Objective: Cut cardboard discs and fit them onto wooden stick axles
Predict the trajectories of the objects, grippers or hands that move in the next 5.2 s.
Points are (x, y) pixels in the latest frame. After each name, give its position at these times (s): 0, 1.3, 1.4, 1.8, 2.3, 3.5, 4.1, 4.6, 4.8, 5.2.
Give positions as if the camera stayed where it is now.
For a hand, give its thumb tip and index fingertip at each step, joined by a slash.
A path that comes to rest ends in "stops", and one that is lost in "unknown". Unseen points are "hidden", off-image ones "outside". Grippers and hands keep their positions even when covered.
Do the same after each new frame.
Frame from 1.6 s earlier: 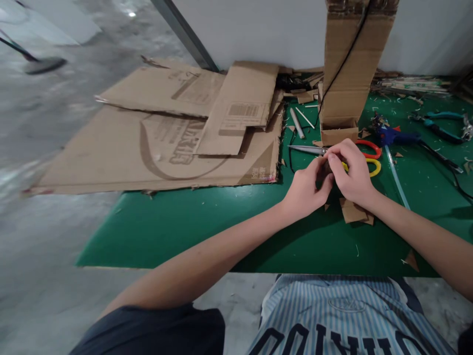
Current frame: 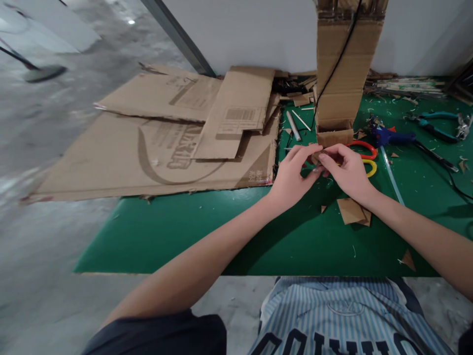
cardboard disc wheel on a stick axle: (317, 158) (314, 151) (314, 150) (317, 148) (316, 149) (313, 148) (298, 139) (293, 130) (295, 92) (306, 93)
scissors with red and yellow handles: (341, 157) (341, 157) (341, 157) (341, 157) (341, 157) (341, 157) (337, 155) (347, 146) (350, 138) (356, 136)
left hand: (316, 166)/(322, 148) (319, 163)/(317, 142) (319, 163)/(314, 139) (318, 160)/(315, 147) (318, 158)/(315, 149) (316, 154)/(311, 150) (298, 143)/(291, 136) (292, 130)/(287, 126) (301, 97)/(296, 98) (310, 97)/(307, 93)
right hand: (316, 155)/(319, 158) (320, 157)/(320, 158) (319, 156)/(321, 158) (320, 152)/(323, 160) (321, 154)/(324, 162) (336, 150)/(328, 136) (356, 169)/(358, 158) (336, 169)/(354, 155) (335, 165)/(354, 147) (336, 162)/(356, 147)

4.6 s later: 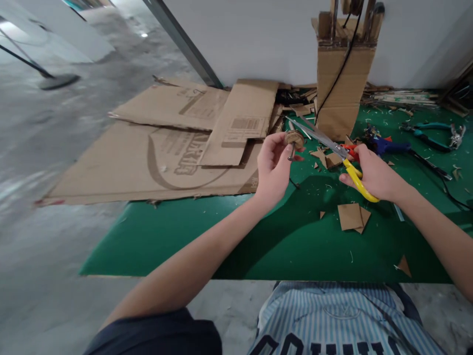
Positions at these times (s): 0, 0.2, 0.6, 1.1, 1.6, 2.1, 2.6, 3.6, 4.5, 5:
cardboard disc wheel on a stick axle: (295, 141) (297, 109) (307, 109) (308, 111) (308, 113) (307, 113) (308, 114) (313, 117) (313, 113) (314, 107)
scissors with red and yellow handles: (344, 156) (348, 148) (353, 146) (352, 147) (353, 145) (352, 147) stops
left hand: (294, 141)/(289, 137) (302, 114)/(298, 113) (310, 114)/(307, 109) (304, 122)/(305, 109) (305, 124)/(309, 112) (305, 125)/(310, 110) (304, 121)/(309, 112) (310, 121)/(314, 113) (313, 120)/(314, 113) (310, 118)/(312, 111)
right hand: (335, 177)/(352, 163) (334, 173)/(352, 155) (335, 170)/(354, 156) (337, 168)/(355, 151) (336, 166)/(355, 150) (337, 165)/(354, 156) (337, 166)/(353, 157) (336, 169)/(352, 157) (336, 169)/(354, 158) (335, 170)/(351, 153)

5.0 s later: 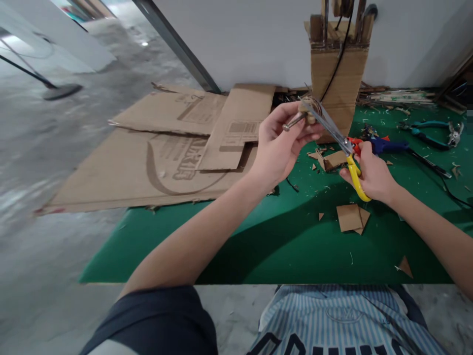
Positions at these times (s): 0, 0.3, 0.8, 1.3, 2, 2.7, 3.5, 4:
cardboard disc wheel on a stick axle: (308, 108) (308, 115) (308, 116) (308, 117) stops
right hand: (333, 170)/(349, 153) (335, 165)/(353, 151) (335, 164)/(353, 152) (334, 166)/(352, 157) (336, 168)/(351, 157) (337, 164)/(355, 155) (334, 169)/(355, 159) (334, 170)/(351, 164)

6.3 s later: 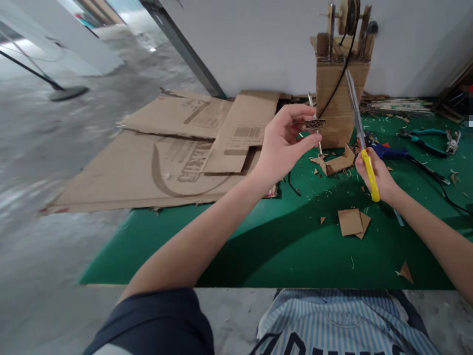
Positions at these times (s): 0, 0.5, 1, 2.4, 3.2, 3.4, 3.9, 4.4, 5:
cardboard disc wheel on a stick axle: (315, 123) (313, 125) (319, 135) (316, 130) (317, 133) (316, 134) (319, 136) (316, 137) (314, 134)
left hand: (321, 138)/(307, 114) (319, 130)/(305, 125) (325, 142)/(313, 137) (310, 131)/(317, 121) (316, 130)/(313, 128) (315, 130)/(313, 128) (318, 131)/(315, 129) (315, 133)/(313, 128) (319, 132)/(311, 131)

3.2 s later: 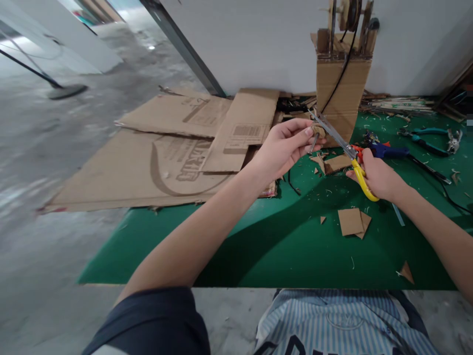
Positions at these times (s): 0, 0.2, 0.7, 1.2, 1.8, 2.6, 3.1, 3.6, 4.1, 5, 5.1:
left hand: (316, 129)/(313, 127) (315, 129)/(313, 127) (319, 130)/(315, 127) (315, 132)/(313, 127) (319, 130)/(311, 130) (317, 130)/(310, 129) (315, 127)/(307, 130) (318, 134)/(309, 133) (318, 133)/(308, 135) (323, 136)/(308, 133) (321, 137)/(309, 134)

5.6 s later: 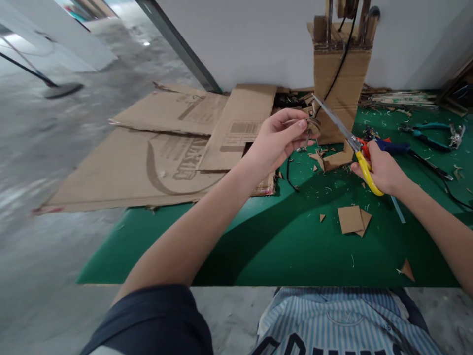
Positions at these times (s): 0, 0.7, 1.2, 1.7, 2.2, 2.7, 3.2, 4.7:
left hand: (312, 123)/(305, 121) (308, 122)/(305, 123) (306, 123)/(305, 122) (307, 118)/(305, 119) (309, 121)/(305, 123) (310, 123)/(304, 125) (308, 124)/(304, 122) (302, 114)/(298, 117)

